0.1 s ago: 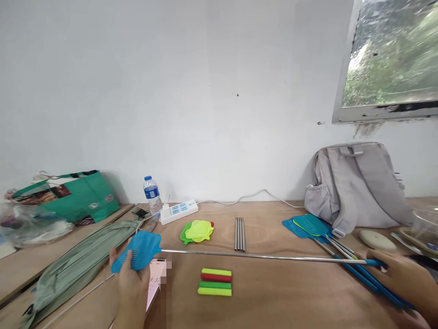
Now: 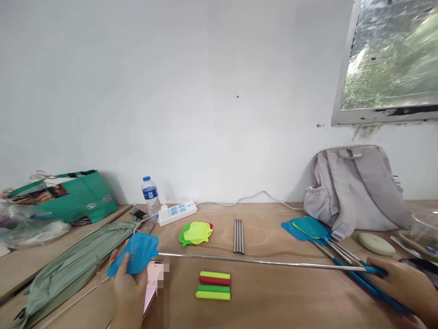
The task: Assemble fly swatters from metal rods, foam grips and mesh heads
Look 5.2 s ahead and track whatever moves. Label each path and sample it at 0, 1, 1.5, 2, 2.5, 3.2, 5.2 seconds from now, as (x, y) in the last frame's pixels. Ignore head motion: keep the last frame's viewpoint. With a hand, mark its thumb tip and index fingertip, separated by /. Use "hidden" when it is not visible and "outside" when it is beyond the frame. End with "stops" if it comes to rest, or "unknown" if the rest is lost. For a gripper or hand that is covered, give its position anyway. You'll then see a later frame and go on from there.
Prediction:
blue fly swatter: (255, 261) (254, 258) (253, 256) (248, 254) (251, 261) (264, 264) (325, 248)

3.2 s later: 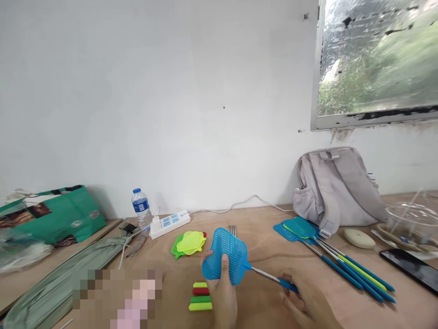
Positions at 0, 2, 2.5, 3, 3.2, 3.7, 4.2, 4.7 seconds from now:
blue fly swatter: (253, 269) (311, 247) stops
yellow mesh swatter head: (191, 242) (191, 242) (191, 242) (191, 242) (197, 237) (196, 243) (193, 234) (202, 231)
telescopic metal rod: (235, 230) (235, 230) (235, 230) (235, 230) (231, 236) (233, 236) (252, 236) (253, 213)
right hand: (286, 293)/(281, 284) (242, 268)/(235, 263) (242, 263)/(235, 260) (242, 263)/(235, 260) (241, 263)/(234, 260) (243, 262)/(238, 258) (264, 249)/(261, 250) (267, 227)/(262, 223)

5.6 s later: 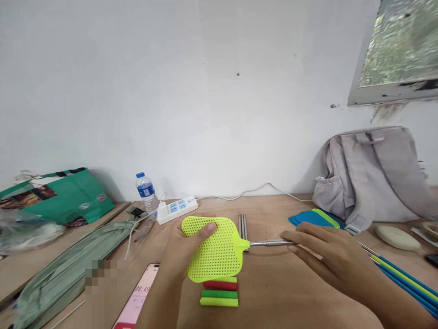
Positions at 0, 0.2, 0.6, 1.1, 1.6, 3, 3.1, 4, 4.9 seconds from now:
yellow mesh swatter head: (215, 249) (218, 249) (217, 247) (187, 231) (148, 238) (158, 248) (162, 248) (176, 255) (192, 244)
telescopic metal rod: (272, 243) (277, 244) (270, 243) (242, 248) (211, 228) (228, 232) (233, 233) (256, 251) (264, 253)
yellow foam grip: (224, 280) (224, 280) (224, 280) (224, 280) (224, 280) (270, 246) (269, 243) (293, 255) (315, 257)
left hand: (218, 224)/(214, 221) (227, 226)/(223, 224) (224, 223)/(218, 222) (241, 253)/(244, 247) (205, 229)/(207, 232) (218, 234)/(222, 236) (223, 236)/(226, 237) (247, 254)/(251, 254) (255, 253)/(248, 254)
right hand: (295, 249)/(282, 239) (292, 249)/(284, 242) (276, 247)/(274, 244) (258, 257)/(248, 246) (245, 283)/(227, 281) (267, 235)/(261, 230) (268, 241)/(262, 231) (286, 260)/(272, 252) (306, 262)/(299, 259)

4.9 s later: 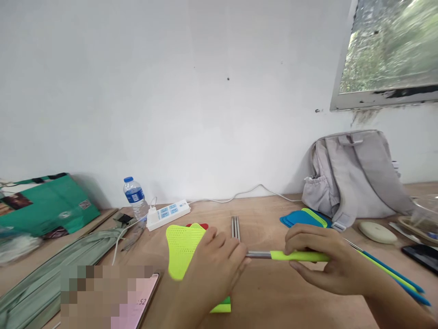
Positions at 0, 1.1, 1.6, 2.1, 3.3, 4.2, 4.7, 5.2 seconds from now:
yellow mesh swatter head: (183, 250) (213, 245) (226, 223) (231, 233) (196, 242) (132, 239) (87, 231) (35, 236)
telescopic metal rod: (255, 255) (255, 244) (269, 229) (281, 239) (272, 236) (246, 230) (251, 221) (236, 223)
yellow foam grip: (299, 256) (283, 245) (301, 234) (323, 241) (336, 220) (340, 225) (398, 208) (359, 213)
left hand: (246, 256)/(240, 257) (231, 290)/(233, 276) (152, 294)/(143, 279) (257, 252)/(258, 232) (239, 247)/(241, 254) (230, 233)/(228, 232) (174, 227)/(177, 224) (163, 231)/(166, 230)
right hand: (295, 261)/(288, 259) (283, 250)/(273, 247) (298, 239)/(288, 233) (312, 246)/(309, 246) (298, 222)/(299, 232) (299, 224)/(302, 230) (328, 208)/(333, 212) (316, 214)/(318, 217)

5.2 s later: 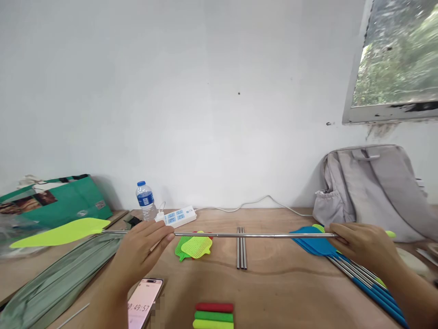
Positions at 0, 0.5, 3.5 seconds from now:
yellow mesh swatter head: (65, 233) (73, 223) (243, 218)
telescopic metal rod: (243, 235) (244, 230) (285, 252)
yellow foam grip: (376, 235) (375, 234) (316, 275)
left hand: (172, 238)/(174, 236) (157, 228)/(167, 218) (194, 218)/(172, 195)
right hand: (329, 232)/(332, 235) (342, 234)/(359, 236) (316, 287)/(306, 274)

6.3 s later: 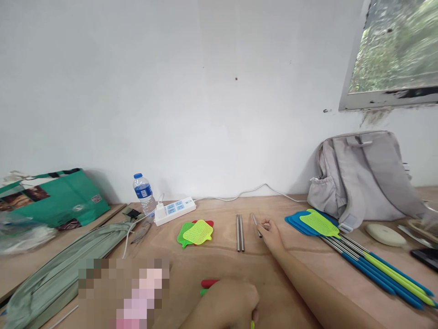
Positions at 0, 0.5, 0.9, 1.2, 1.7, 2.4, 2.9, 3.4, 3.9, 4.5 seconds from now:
telescopic metal rod: (257, 225) (273, 230) (294, 220) (297, 224) (300, 229) (274, 229) (285, 236) (281, 240) (276, 242) (270, 228)
yellow foam grip: (253, 324) (264, 294) (239, 239) (237, 249) (240, 257) (242, 246) (258, 254) (268, 255) (266, 250) (257, 251)
left hand: outside (274, 315)/(279, 302) (251, 243)/(248, 235) (253, 250)/(250, 243) (251, 261)/(251, 257) (249, 247)/(254, 247) (258, 256)/(265, 255) (259, 272)/(271, 263) (261, 254)/(268, 258) (215, 234)/(219, 220)
right hand: (255, 224)/(263, 224) (271, 234)/(270, 231) (300, 206)/(287, 227) (290, 209)/(281, 235) (289, 215)/(282, 239) (275, 212)/(282, 217) (291, 220)/(293, 233) (281, 225)/(286, 239) (278, 227)/(284, 239) (254, 224)/(261, 233)

